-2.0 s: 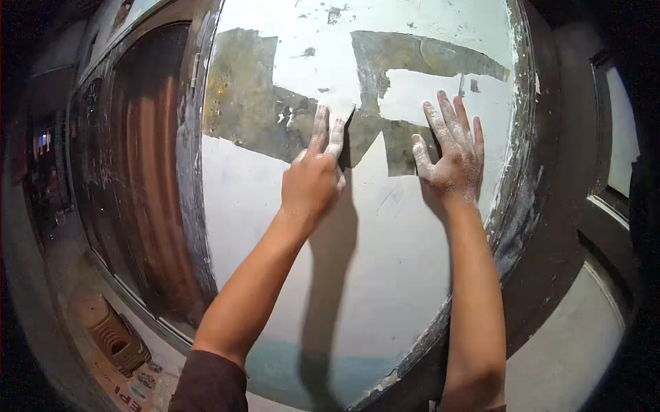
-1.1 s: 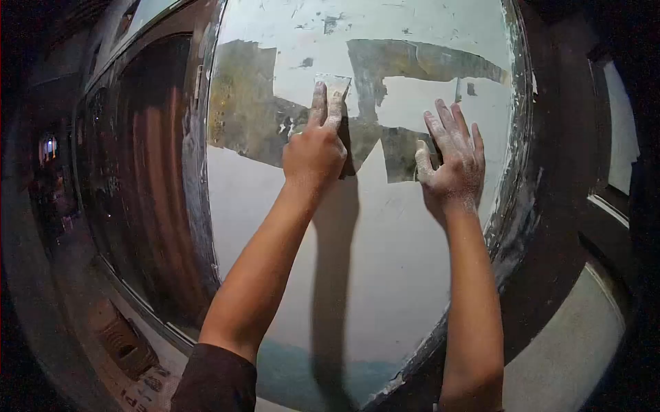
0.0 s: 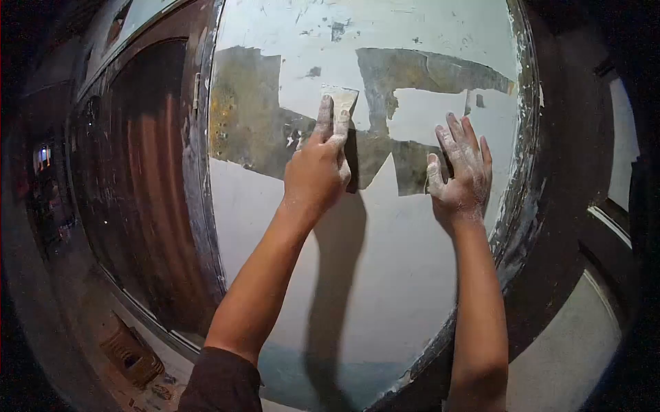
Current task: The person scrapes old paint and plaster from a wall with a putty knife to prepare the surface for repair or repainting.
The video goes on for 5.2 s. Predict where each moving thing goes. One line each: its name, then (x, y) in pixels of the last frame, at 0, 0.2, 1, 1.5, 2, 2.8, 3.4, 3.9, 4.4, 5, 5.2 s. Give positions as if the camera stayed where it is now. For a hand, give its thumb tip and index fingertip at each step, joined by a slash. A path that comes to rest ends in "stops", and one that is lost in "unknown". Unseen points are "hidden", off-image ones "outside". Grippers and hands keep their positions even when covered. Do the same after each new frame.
metal putty knife: (334, 116) (337, 112) (333, 105) (329, 105) (316, 98) (300, 75) (289, 116) (295, 130) (294, 129) (297, 131) (291, 124)
left hand: (327, 162)/(344, 128) (331, 147)/(346, 114) (325, 142)/(340, 111) (325, 138)/(339, 109) (311, 130)/(325, 102) (298, 107)/(306, 86) (288, 150)/(298, 113) (294, 168)/(304, 127) (292, 164)/(304, 123) (291, 168)/(305, 129) (289, 150)/(300, 113)

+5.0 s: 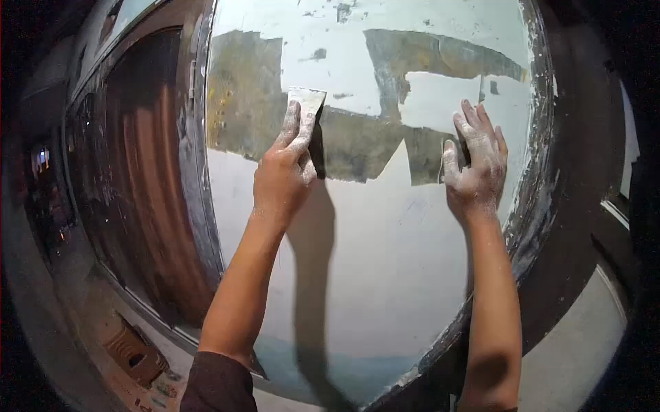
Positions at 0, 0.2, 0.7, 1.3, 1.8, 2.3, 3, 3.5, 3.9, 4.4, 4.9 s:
metal putty knife: (301, 117) (295, 109) (301, 107) (299, 121) (296, 112) (302, 98) (314, 98) (326, 84) (336, 92) (345, 87) (349, 93)
left hand: (296, 157)/(310, 115) (293, 137)/(304, 98) (301, 136)/(309, 96) (296, 154)/(307, 114) (293, 143)/(305, 102) (297, 136)/(310, 90) (312, 132)/(322, 90) (322, 124)/(332, 92) (332, 128)/(343, 89) (337, 124)/(349, 92) (342, 128)/(356, 88)

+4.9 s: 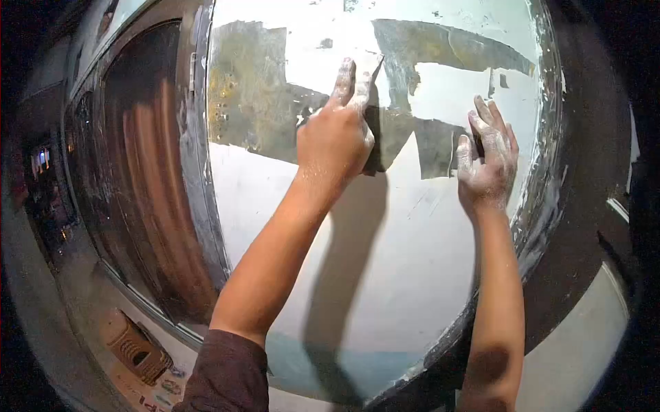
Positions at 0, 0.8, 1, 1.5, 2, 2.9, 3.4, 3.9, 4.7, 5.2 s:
metal putty knife: (357, 83) (361, 101) (359, 131) (355, 129) (354, 119) (362, 93) (375, 74) (373, 82) (363, 66) (364, 69)
left hand: (350, 119)/(364, 79) (351, 141)/(369, 91) (350, 178)/(370, 128) (347, 174)/(363, 126) (343, 163)/(361, 113) (349, 107)/(345, 88) (260, 107)/(250, 74) (259, 113)/(249, 80) (268, 117)/(252, 77) (275, 112)/(257, 70)
right hand: (469, 140)/(471, 113) (467, 140)/(470, 114) (468, 140)/(471, 116) (457, 133)/(478, 91) (452, 135)/(478, 93) (366, 125)/(379, 95) (383, 96)/(381, 86) (377, 114)/(379, 88) (368, 97)/(365, 69) (366, 109)/(368, 72)

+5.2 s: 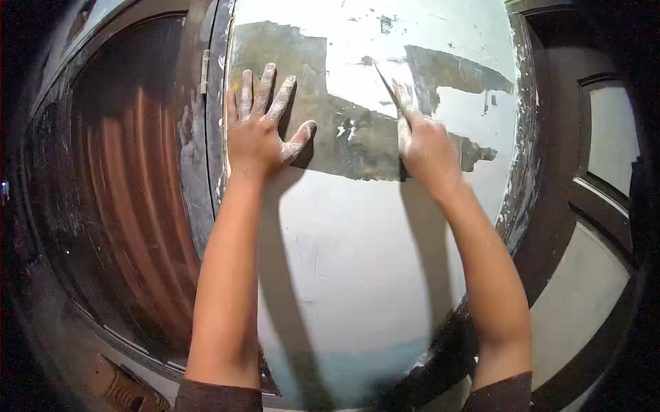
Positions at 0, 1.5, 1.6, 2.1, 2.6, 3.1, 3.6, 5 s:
metal putty knife: (399, 89) (398, 113) (400, 86) (391, 91) (371, 90) (365, 105) (367, 111) (360, 106)
left hand: (308, 122)/(293, 76) (301, 125)/(290, 86) (300, 125)/(290, 86) (300, 126)/(290, 87) (300, 125)/(290, 88) (302, 123)/(290, 81) (298, 104)/(291, 63) (296, 107)/(292, 66)
right hand: (401, 123)/(399, 91) (398, 152)/(400, 113) (402, 120)/(404, 92) (396, 126)/(394, 94) (373, 126)/(373, 88) (364, 143)/(363, 104) (367, 151)/(367, 110) (363, 144)/(362, 109)

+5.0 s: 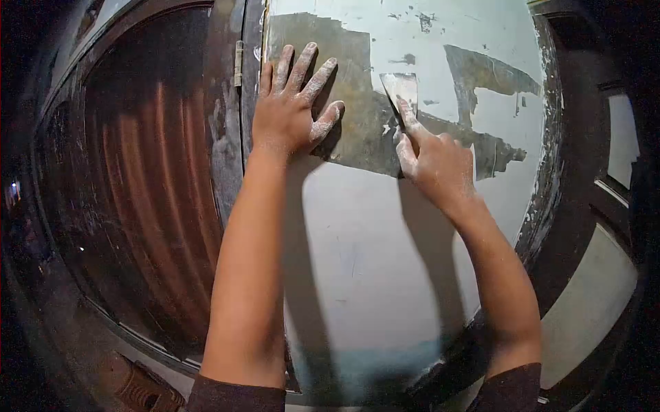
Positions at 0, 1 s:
metal putty knife: (404, 104) (403, 71)
right hand: (408, 143)/(406, 107) (407, 104)/(406, 94)

